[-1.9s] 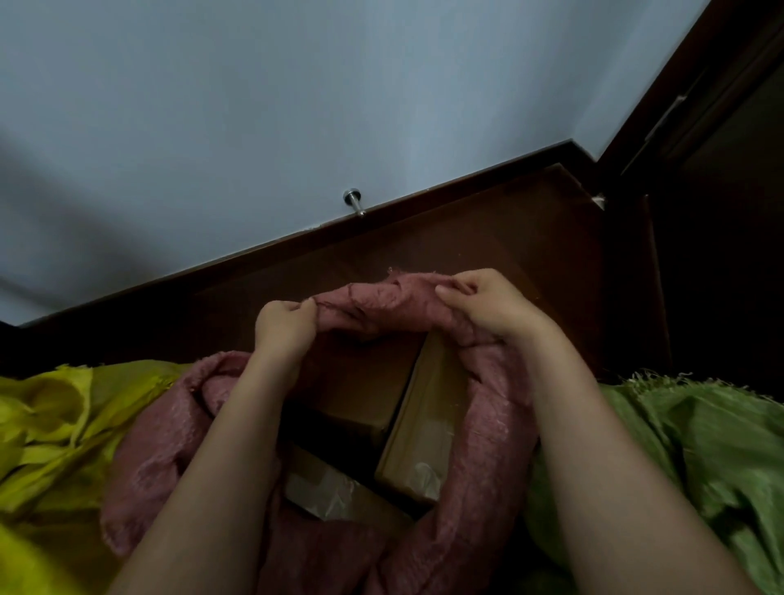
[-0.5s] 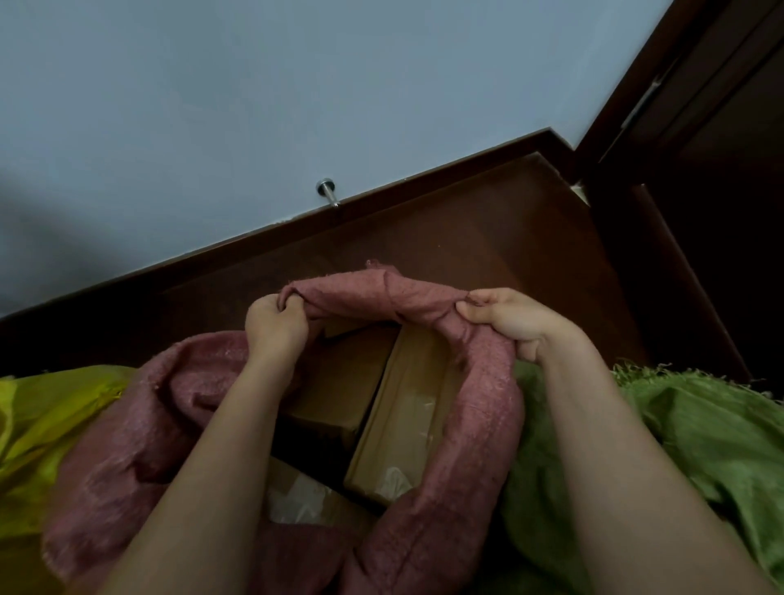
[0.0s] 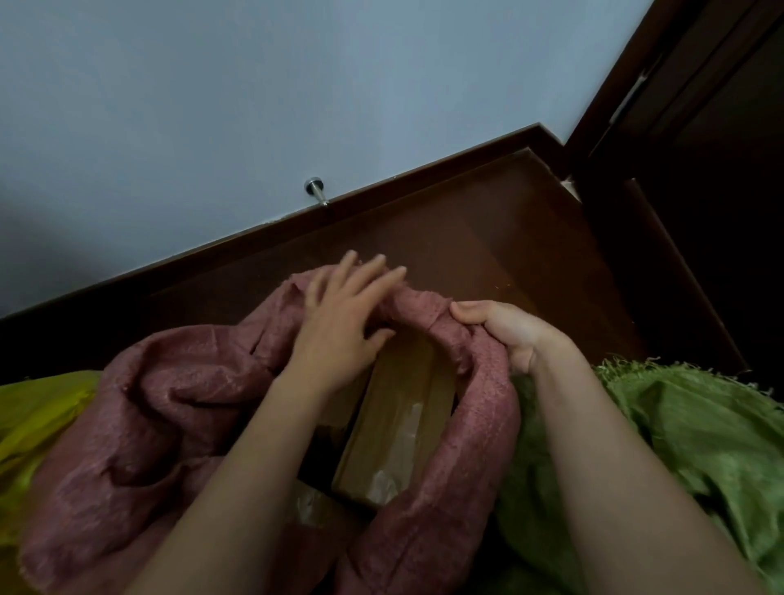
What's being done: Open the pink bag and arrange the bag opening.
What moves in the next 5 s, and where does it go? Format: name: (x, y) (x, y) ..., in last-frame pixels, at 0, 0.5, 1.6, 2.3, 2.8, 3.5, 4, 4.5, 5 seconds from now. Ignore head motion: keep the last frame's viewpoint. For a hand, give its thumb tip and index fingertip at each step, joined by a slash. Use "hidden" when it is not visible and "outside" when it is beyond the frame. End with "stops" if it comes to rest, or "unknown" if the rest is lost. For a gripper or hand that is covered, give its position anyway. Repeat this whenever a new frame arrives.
pink woven bag: (288, 442) (293, 439) (317, 451) (323, 435) (327, 460) (319, 448) (321, 459) (318, 444) (327, 442)
left hand: (393, 326)/(404, 265) (386, 309)/(393, 309) (440, 552)/(428, 498) (407, 508)/(418, 491) (329, 513)/(304, 525) (225, 540)/(257, 502) (195, 551)/(227, 516) (98, 559)/(156, 509) (204, 481)/(225, 481)
right hand: (449, 314)/(432, 316) (476, 322)/(473, 308) (504, 353)/(500, 361) (497, 343)/(518, 357) (456, 435)/(447, 419) (492, 400)/(451, 399) (453, 456)/(468, 443) (475, 442)/(463, 439) (483, 411)/(480, 421)

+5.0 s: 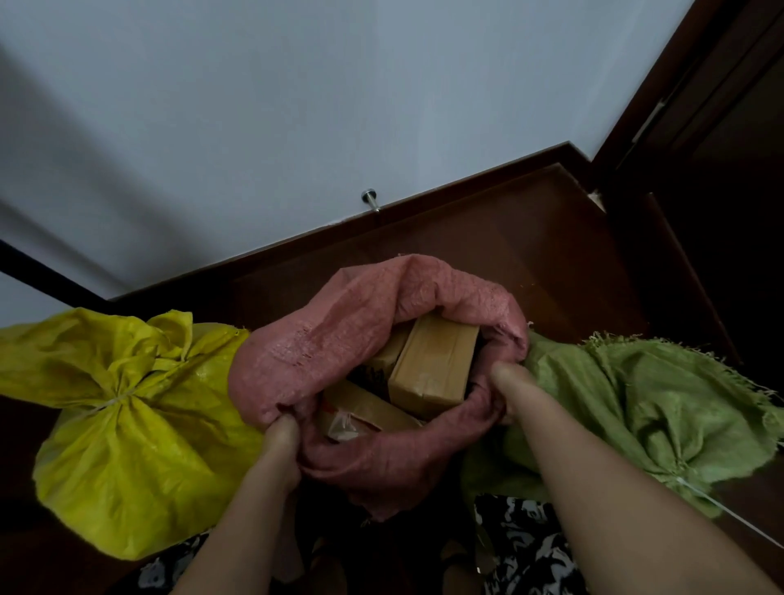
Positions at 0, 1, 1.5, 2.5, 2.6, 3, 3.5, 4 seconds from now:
pink woven bag: (380, 380) (385, 370) stops
left hand: (297, 397)/(307, 403) (267, 342)/(278, 329) (294, 323)/(295, 305) (300, 305)/(309, 298) (297, 306)/(308, 303) (379, 291)/(374, 273) (347, 265)/(354, 284) (348, 276)/(346, 281)
right hand: (496, 366)/(495, 377) (359, 309)/(349, 314) (365, 275)/(378, 289) (396, 270)/(393, 276) (397, 263)/(395, 276) (401, 263)/(404, 264) (414, 286)/(411, 270) (435, 258)/(438, 278)

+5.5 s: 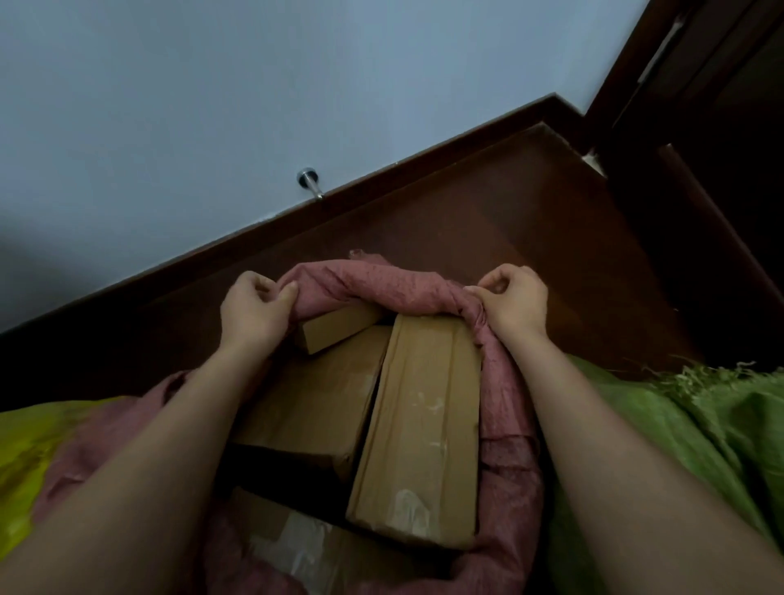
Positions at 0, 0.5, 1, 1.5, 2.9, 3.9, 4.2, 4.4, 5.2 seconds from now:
pink woven bag: (325, 436) (331, 447) (345, 460) (345, 484) hidden (326, 491) (320, 484) (323, 484) (332, 497)
left hand: (295, 281)/(280, 287) (206, 369)/(202, 377) (157, 349)/(187, 381) (160, 515)/(142, 538) unknown
right hand: (465, 285)/(478, 289) (498, 331)/(503, 328) (512, 347)/(501, 347) (502, 434)/(526, 434) unknown

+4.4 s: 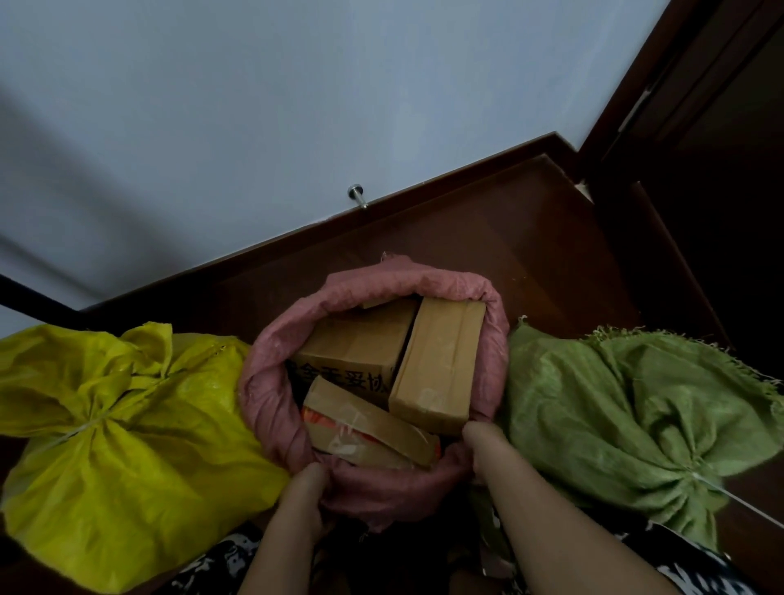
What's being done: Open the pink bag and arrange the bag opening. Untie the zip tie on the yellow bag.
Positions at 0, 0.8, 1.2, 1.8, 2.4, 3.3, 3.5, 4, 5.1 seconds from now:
yellow woven bag: (125, 448) (125, 448) (125, 448) (170, 433) (171, 433) (161, 430) (160, 430) (154, 435) (145, 437)
left hand: (336, 485)/(338, 482) (291, 423)/(272, 385) (272, 420)/(256, 412) (79, 450)/(36, 442) (71, 431)/(75, 428) (63, 428)/(61, 435) (60, 428)/(55, 435) (60, 432)/(53, 437) (75, 420)/(75, 417)
right hand: (462, 428)/(454, 436) (494, 382)/(501, 366) (397, 367)/(391, 359) (160, 396)/(137, 401) (102, 421)/(103, 416) (80, 429)/(81, 409) (76, 425)/(79, 403) (85, 420)/(90, 411) (90, 426)/(96, 422)

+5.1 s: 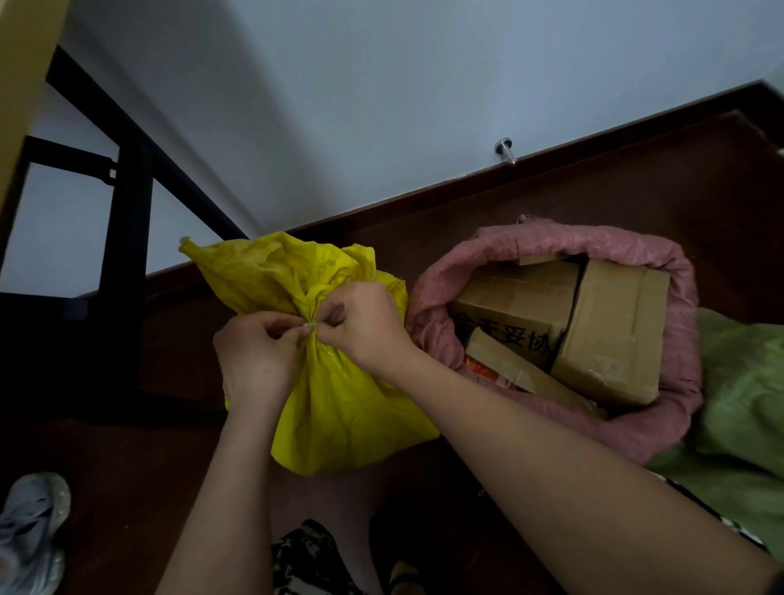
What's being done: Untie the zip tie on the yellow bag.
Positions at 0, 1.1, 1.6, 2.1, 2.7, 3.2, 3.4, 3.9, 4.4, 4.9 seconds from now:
yellow woven bag: (318, 353) (318, 351) (322, 353) (322, 354) (316, 353) (322, 351) (326, 349) (342, 367) stops
white zip tie: (309, 325) (309, 321) (310, 321) (310, 320) (307, 321) (316, 317) (340, 304) (466, 249) (648, 233) hidden
left hand: (305, 318)/(303, 316) (302, 315)/(303, 312) (306, 314)/(308, 312) (307, 312)/(307, 310) (306, 314)/(306, 310) (302, 310)/(299, 310) (309, 309)/(293, 305) (378, 295)/(369, 291) (741, 191)/(669, 155) unknown
right hand: (313, 326)/(317, 324) (318, 320)/(317, 314) (325, 321)/(326, 320) (317, 316)/(316, 316) (308, 314)/(310, 310) (328, 309)/(332, 306) (347, 296)/(354, 298) (501, 242)/(506, 247) outside unknown

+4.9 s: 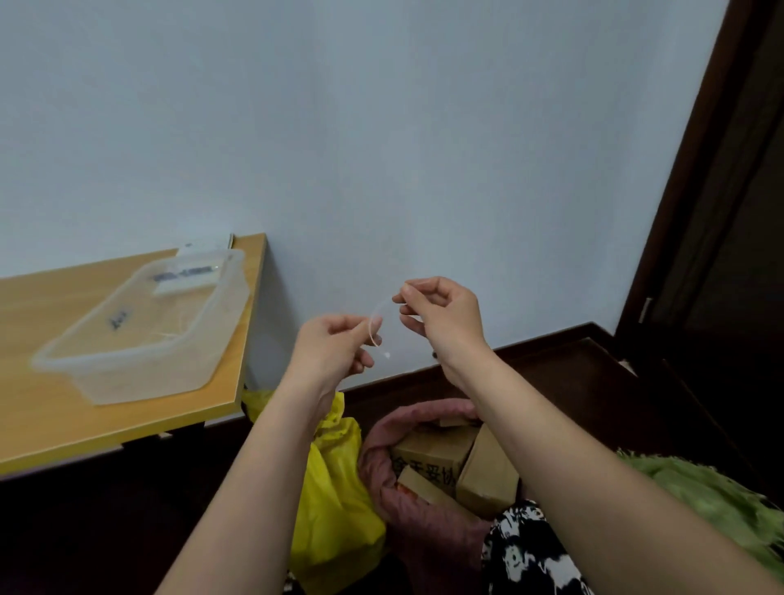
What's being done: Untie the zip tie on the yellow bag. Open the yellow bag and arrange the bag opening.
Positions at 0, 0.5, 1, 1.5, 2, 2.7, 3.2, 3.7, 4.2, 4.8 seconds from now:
yellow woven bag: (328, 497) (328, 497) (328, 497) (328, 497) (328, 497) (308, 476) (309, 477) (333, 477) (345, 489) (342, 477)
white zip tie: (372, 326) (313, 278) (151, 269) (175, 325) hidden hidden hidden hidden hidden hidden
left hand: (376, 316)/(376, 325) (315, 295)/(314, 307) (145, 251)/(134, 258) (301, 283)/(306, 275) (324, 398)/(306, 381) (330, 438)/(332, 431) (312, 415)/(311, 444) (304, 406)/(268, 417) (254, 453)/(256, 462) (282, 460)/(272, 451)
right hand: (404, 287)/(404, 288) (345, 275)/(352, 251) (339, 308)/(333, 287) (366, 329)/(358, 316) (375, 398)/(367, 391) (354, 402)/(337, 429) (364, 435)/(363, 428) (412, 439)/(404, 424) (465, 450)/(464, 448) (398, 484)/(402, 492)

